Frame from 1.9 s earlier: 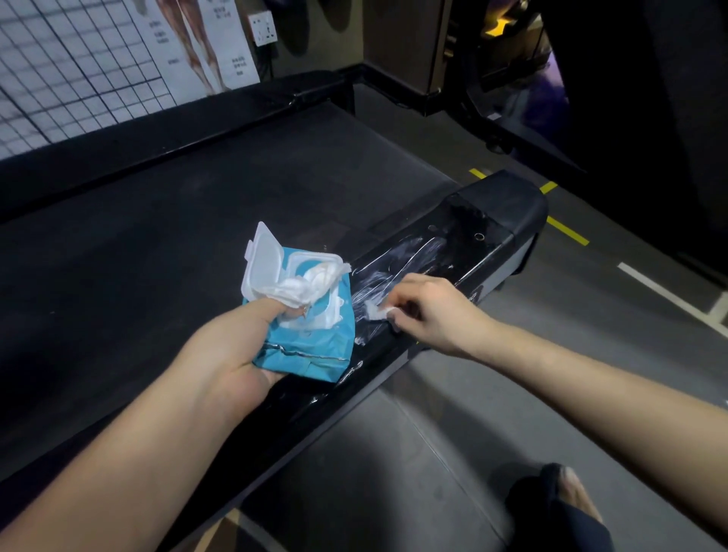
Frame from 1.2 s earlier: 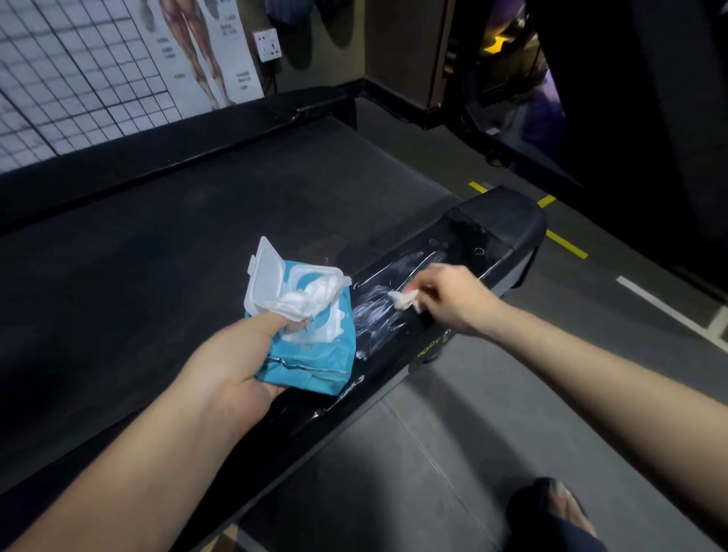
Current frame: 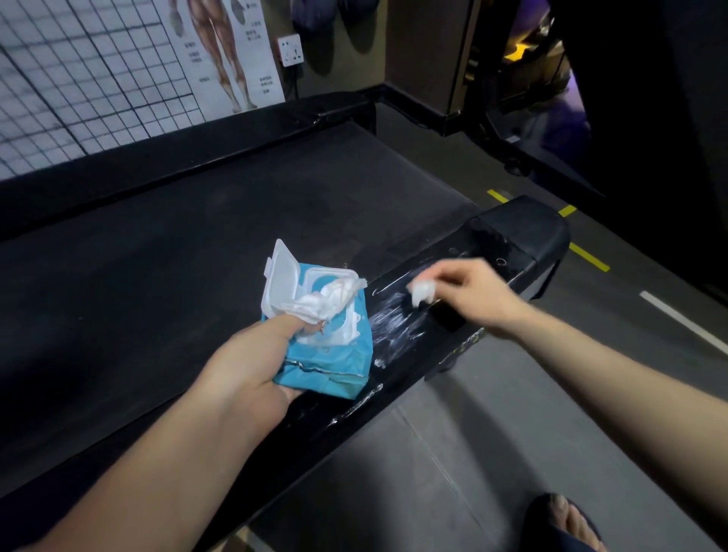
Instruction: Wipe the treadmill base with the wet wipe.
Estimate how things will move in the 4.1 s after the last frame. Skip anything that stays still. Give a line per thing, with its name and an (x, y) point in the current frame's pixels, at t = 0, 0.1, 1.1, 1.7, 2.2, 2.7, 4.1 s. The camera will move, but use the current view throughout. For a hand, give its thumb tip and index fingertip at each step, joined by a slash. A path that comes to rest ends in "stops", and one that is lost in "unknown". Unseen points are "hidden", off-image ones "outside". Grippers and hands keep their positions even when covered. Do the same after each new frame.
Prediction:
teal wet wipe pack with white flip lid: (325, 337) (325, 337) (328, 335) (330, 340) (321, 330) (306, 320) (302, 315)
small crumpled white wipe: (422, 293) (451, 245) (428, 290) (470, 239) (418, 285) (433, 245) (395, 255)
white wet wipe sheet: (325, 300) (325, 300) (328, 299) (331, 305) (321, 295) (305, 284) (301, 279)
left hand: (324, 326)/(320, 311) (325, 325)/(320, 310) (327, 325)/(323, 311) (332, 327)/(326, 314) (317, 319)/(315, 306) (307, 309)/(305, 294) (302, 309)/(302, 295)
right hand: (422, 288)/(416, 288) (458, 248)/(448, 246) (434, 301)/(437, 295) (474, 242)/(475, 250) (413, 292)/(414, 292) (435, 246)/(433, 240) (394, 250)/(393, 242)

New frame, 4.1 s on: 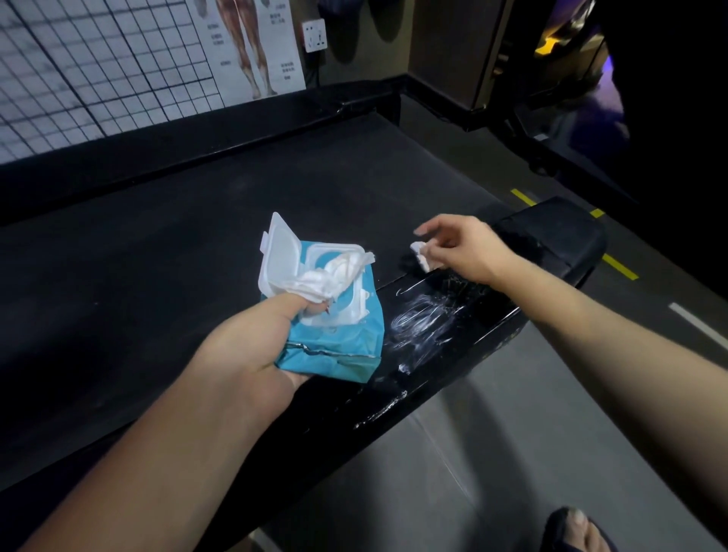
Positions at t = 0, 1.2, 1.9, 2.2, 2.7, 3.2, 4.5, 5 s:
small crumpled white wipe: (423, 255) (405, 319) (393, 328) (401, 350) (407, 354) (405, 340) (449, 273) (413, 330)
left hand: (331, 310)/(331, 295) (316, 305)/(320, 288) (321, 309)/(322, 291) (319, 307)/(317, 289) (320, 307)/(315, 290) (319, 310)/(315, 292) (320, 305)/(314, 284) (329, 301)/(323, 280)
right hand: (422, 249)/(421, 241) (416, 317)/(406, 315) (407, 337)/(391, 329) (407, 360)/(386, 341) (409, 361)/(405, 347) (413, 346)/(417, 346) (449, 278)/(451, 276) (411, 345)/(410, 340)

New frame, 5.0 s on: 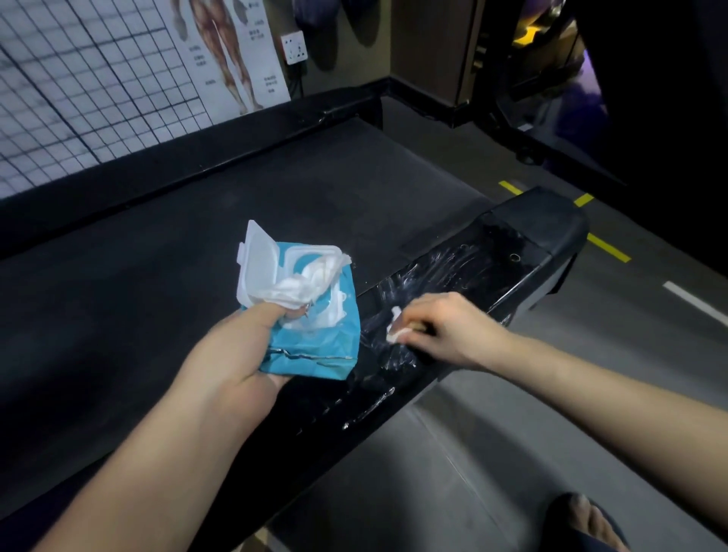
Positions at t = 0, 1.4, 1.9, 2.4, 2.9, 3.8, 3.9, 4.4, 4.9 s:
teal wet wipe pack with white flip lid: (308, 316) (302, 321) (300, 317) (294, 314) (202, 365) hidden hidden hidden hidden
small crumpled white wipe: (397, 328) (432, 253) (400, 283) (385, 299) (409, 313) hidden outside hidden hidden
white wet wipe sheet: (308, 281) (302, 287) (299, 281) (290, 279) (194, 316) hidden hidden hidden hidden
left hand: (308, 306)/(303, 287) (305, 310)/(301, 296) (301, 308)/(298, 293) (293, 306)/(288, 290) (198, 355)/(191, 333) unknown
right hand: (396, 343)/(396, 338) (433, 243)/(440, 248) (403, 281)/(407, 279) (388, 307)/(386, 300) (414, 319)/(417, 320) outside outside outside unknown

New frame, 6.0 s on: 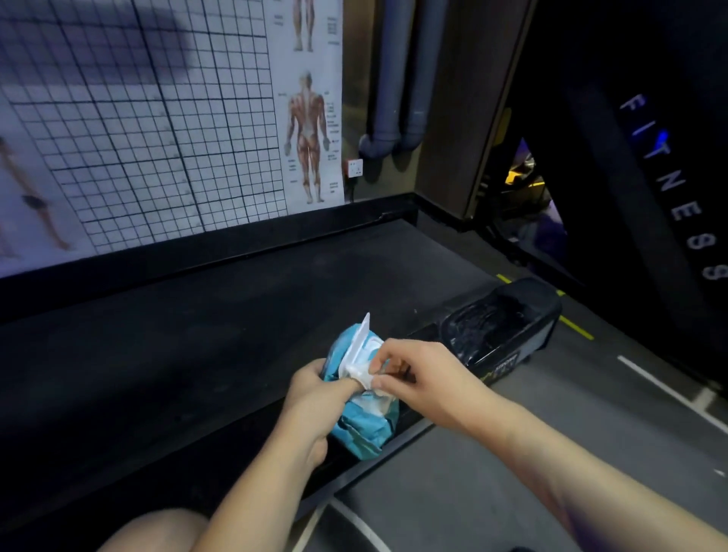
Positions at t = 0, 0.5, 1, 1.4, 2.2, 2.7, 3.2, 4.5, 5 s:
teal wet wipe pack with white flip lid: (363, 395) (384, 370) (398, 367) (401, 368) (394, 362) (399, 354) (387, 351) (370, 364) (354, 351)
white wet wipe sheet: (366, 371) (400, 346) (419, 354) (419, 341) (404, 340) (417, 310) (398, 307) (544, 253) (465, 329)
left hand: (370, 385)/(361, 367) (387, 364)/(382, 349) (406, 358)/(399, 341) (409, 347)/(402, 345) (411, 329)/(401, 338) (411, 331)/(401, 333) (394, 322)/(379, 335) (366, 355)/(361, 347) (348, 340)/(342, 333)
right hand: (371, 383)/(376, 373) (409, 336)/(411, 340) (425, 347)/(421, 347) (417, 330)/(420, 332) (409, 326)/(412, 333) (434, 290)/(428, 300) (413, 310)/(409, 306) (618, 218)/(616, 217) (474, 259)/(476, 264)

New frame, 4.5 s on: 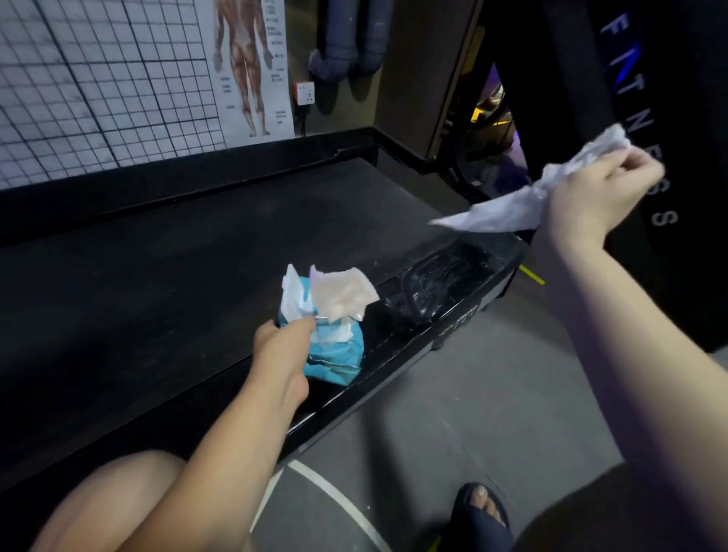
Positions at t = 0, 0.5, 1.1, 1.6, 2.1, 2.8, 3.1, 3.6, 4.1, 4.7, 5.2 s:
teal wet wipe pack with white flip lid: (324, 332) (304, 318) (295, 309) (294, 309) (305, 320) (301, 320) (308, 317) (316, 323) (319, 309) (356, 267) (362, 273)
white wet wipe sheet: (529, 199) (432, 287) (383, 342) (385, 341) (386, 339) (389, 303) (392, 281) (414, 308) (404, 275) (410, 271) (458, 253)
left hand: (318, 324)/(312, 313) (296, 307)/(289, 296) (286, 292)/(279, 284) (283, 293)/(277, 284) (294, 301)/(287, 294) (291, 301)/(285, 295) (299, 299)/(294, 292) (309, 305)/(304, 298) (313, 295)/(311, 288) (353, 270)/(350, 266) (356, 275)/(356, 268)
right hand: (623, 155)/(621, 154) (445, 205)/(448, 211) (374, 305)/(380, 308) (387, 305)/(390, 297) (390, 311)/(385, 299) (356, 320)/(365, 298) (365, 293)/(374, 278) (390, 324)/(392, 303) (390, 285)/(386, 267) (391, 278)/(389, 261) (440, 257)/(443, 242)

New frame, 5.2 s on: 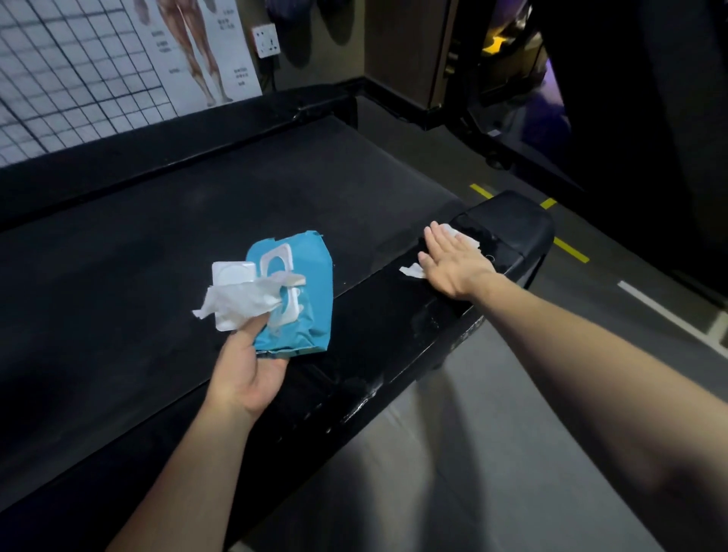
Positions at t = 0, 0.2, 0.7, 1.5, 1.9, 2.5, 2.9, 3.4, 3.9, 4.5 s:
teal wet wipe pack with white flip lid: (288, 296) (290, 293) (284, 294) (286, 291) (289, 292) (122, 346) outside (2, 499) (164, 416) (99, 403)
white wet wipe sheet: (450, 242) (456, 260) (404, 281) (421, 276) (471, 235) (322, 374) (219, 471) (263, 424) (295, 391) (238, 407)
left hand: (271, 305)/(282, 287) (276, 303)/(287, 282) (272, 306)/(283, 286) (274, 299)/(281, 282) (274, 302)/(286, 282) (104, 366)/(121, 335) outside outside (125, 436)/(144, 405) (72, 421)/(86, 391)
right hand: (423, 251)/(430, 227) (436, 278)/(436, 251) (384, 300)/(380, 270) (403, 299)/(402, 283) (456, 236)/(472, 209) (299, 419)/(294, 367) (202, 523)/(148, 480) (222, 462)/(226, 402) (308, 358)/(329, 317) (260, 399)/(251, 396)

